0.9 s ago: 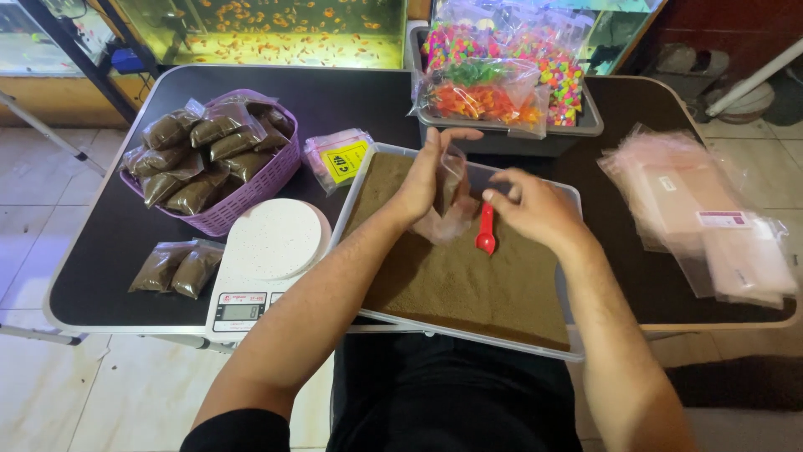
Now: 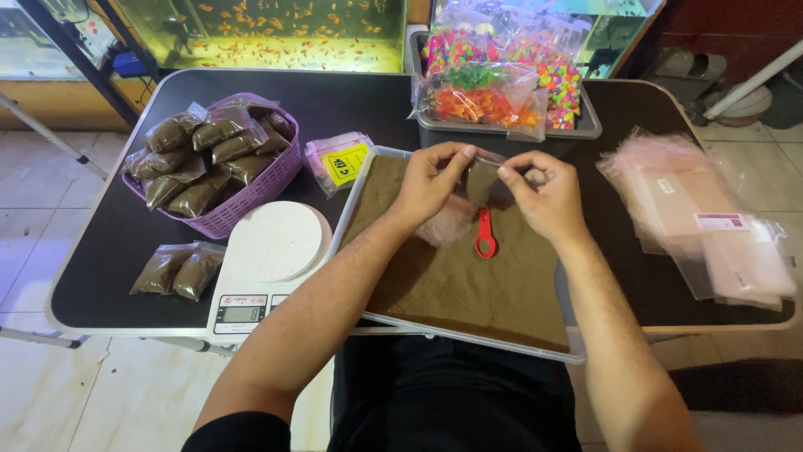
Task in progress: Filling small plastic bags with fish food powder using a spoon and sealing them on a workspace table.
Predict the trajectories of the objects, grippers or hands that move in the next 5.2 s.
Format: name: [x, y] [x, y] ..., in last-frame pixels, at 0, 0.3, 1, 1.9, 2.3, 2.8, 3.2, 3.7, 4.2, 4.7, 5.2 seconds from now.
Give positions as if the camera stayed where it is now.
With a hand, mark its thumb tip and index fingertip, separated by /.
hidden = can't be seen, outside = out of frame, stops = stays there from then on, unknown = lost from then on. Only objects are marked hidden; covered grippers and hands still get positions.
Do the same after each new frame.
small clear bag of brown powder: [487, 183] [486, 192] [491, 202] [506, 182] [494, 182] [309, 196] [269, 244] [269, 244] [273, 243] [253, 238] [195, 252]
left hand: [479, 148]/[488, 152] [490, 174]/[489, 157] [488, 181]/[488, 174] [485, 169]/[484, 164] [488, 168]/[486, 163] [294, 166]/[298, 177] [258, 202]/[250, 199] [251, 202]/[246, 206] [275, 213]/[257, 212] [267, 242]/[244, 217] [207, 252]/[186, 244]
right hand: [504, 172]/[506, 169] [501, 168]/[502, 165] [497, 181]/[496, 175] [531, 159]/[529, 159] [517, 157]/[515, 158] [513, 154]/[498, 159] [503, 159]/[490, 167] [502, 158]/[487, 169] [500, 162]/[486, 171] stops

